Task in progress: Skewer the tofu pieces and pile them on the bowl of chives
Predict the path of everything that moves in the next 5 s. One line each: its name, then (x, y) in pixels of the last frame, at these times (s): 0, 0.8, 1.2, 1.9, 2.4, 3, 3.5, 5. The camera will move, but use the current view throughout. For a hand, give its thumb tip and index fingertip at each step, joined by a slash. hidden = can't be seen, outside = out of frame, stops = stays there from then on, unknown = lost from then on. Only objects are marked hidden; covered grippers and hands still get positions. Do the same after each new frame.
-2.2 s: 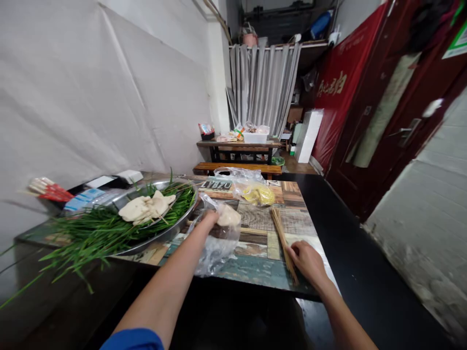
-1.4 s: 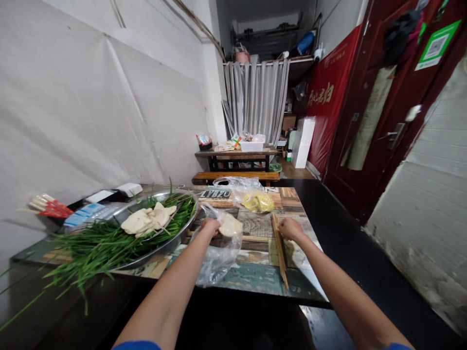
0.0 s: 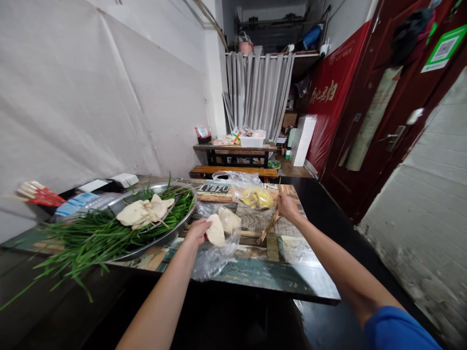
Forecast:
bundle of bamboo skewers: (271, 224) (258, 236) (269, 236) (265, 247) stops
triangular tofu slice: (215, 230) (208, 234) (208, 234) (211, 233) (217, 222) (222, 223) (221, 229) (235, 238)
single bamboo skewer: hidden hidden (290, 192) (234, 317) (246, 282) (247, 277) (247, 278) (253, 275)
left hand: (213, 223)/(215, 219) (242, 224)/(236, 217) (268, 253)/(269, 255) (220, 235)/(209, 233) (219, 216)/(219, 216) (224, 220)/(226, 217) (224, 221)/(223, 220) (237, 229)/(237, 224)
right hand: (276, 198)/(277, 198) (265, 208)/(264, 209) (281, 195)/(280, 196) (241, 322)/(239, 334) (248, 290)/(246, 290) (249, 288)/(245, 287) (253, 298)/(248, 293) (254, 287)/(250, 283)

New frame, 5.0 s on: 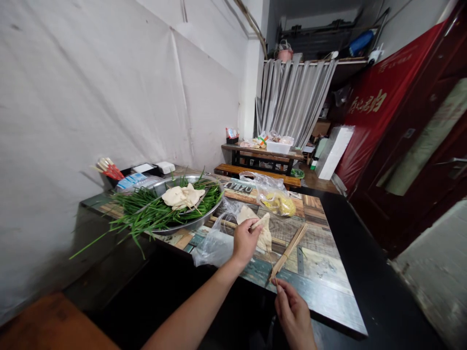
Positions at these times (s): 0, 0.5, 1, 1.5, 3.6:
triangular tofu slice: (263, 234) (265, 237) (262, 240) (262, 242) (235, 233)
single bamboo skewer: (274, 274) (275, 272) (270, 273) (270, 274) (251, 258)
left hand: (263, 226)/(263, 222) (264, 224)/(263, 223) (263, 223)/(261, 223) (261, 225)/(260, 229) (229, 214)/(233, 216)
right hand: (276, 285)/(270, 282) (278, 286)/(273, 278) (273, 290)/(268, 285) (273, 292)/(268, 287) (252, 268)/(252, 260)

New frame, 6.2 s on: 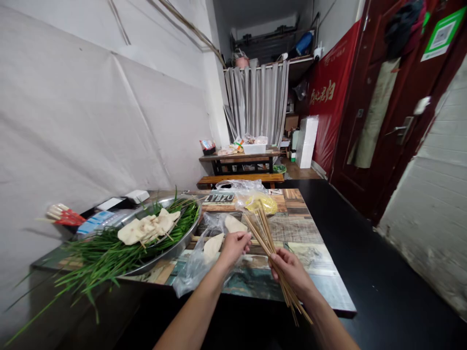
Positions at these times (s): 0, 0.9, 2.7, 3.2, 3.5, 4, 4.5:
bundle of bamboo skewers: (276, 262) (279, 268) (292, 255) stops
triangular tofu slice: (213, 247) (213, 247) (209, 248) (214, 247) (209, 241) (199, 228) (205, 228)
single bamboo skewer: hidden (253, 241) (248, 290) (244, 290) (241, 289) (236, 288) (240, 284)
left hand: (251, 233)/(252, 243) (253, 232)/(257, 237) (206, 250)/(209, 253) (212, 261)/(211, 249) unknown
right hand: (272, 253)/(271, 260) (270, 262)/(270, 263) (260, 303)/(257, 305) unknown

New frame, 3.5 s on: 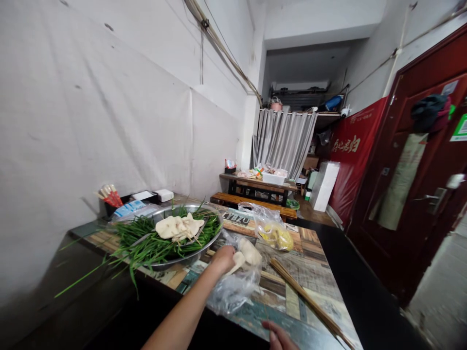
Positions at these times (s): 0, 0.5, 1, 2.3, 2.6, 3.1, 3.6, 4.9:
triangular tofu slice: (235, 254) (236, 236) (243, 239) (258, 254) (263, 257) (266, 263) (268, 267) (270, 267)
single bamboo skewer: (265, 312) (264, 307) (269, 304) (274, 311) (276, 308) (279, 311) (280, 309) (275, 298)

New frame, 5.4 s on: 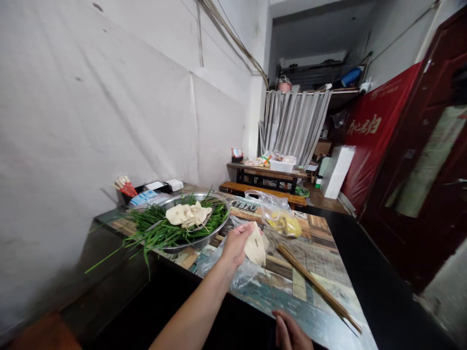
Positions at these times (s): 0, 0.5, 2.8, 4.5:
triangular tofu slice: (255, 246) (248, 243) (188, 221) (190, 213)
single bamboo skewer: (269, 291) (259, 274) (191, 216) (191, 217)
left hand: (259, 227)/(261, 230) (238, 228)/(241, 230) (171, 213)/(171, 209) (165, 197)/(167, 198)
right hand: (278, 317)/(272, 311) (258, 283)/(257, 277) (192, 220)/(197, 219) (195, 218)/(197, 223)

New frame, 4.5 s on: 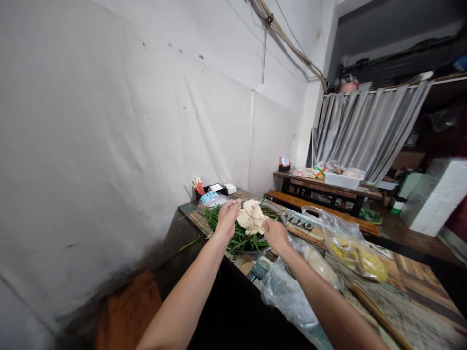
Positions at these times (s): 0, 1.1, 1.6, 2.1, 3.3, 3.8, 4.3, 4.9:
bundle of bamboo skewers: (379, 317) (420, 344) (406, 327) (404, 327) (395, 322) (404, 333) (411, 335) (411, 335)
triangular tofu slice: (322, 267) (331, 262) hidden hidden hidden (314, 275) (312, 265) (319, 255)
single bamboo skewer: hidden hidden hidden hidden (355, 256) (367, 294) (334, 319) (365, 349)
left hand: (242, 199)/(241, 200) (323, 254)/(313, 254) unknown
right hand: (262, 223)/(263, 228) outside (398, 316)/(402, 325) (389, 309)/(393, 314) (407, 327)/(404, 332) (392, 330)/(374, 314) (354, 347)/(338, 338) outside

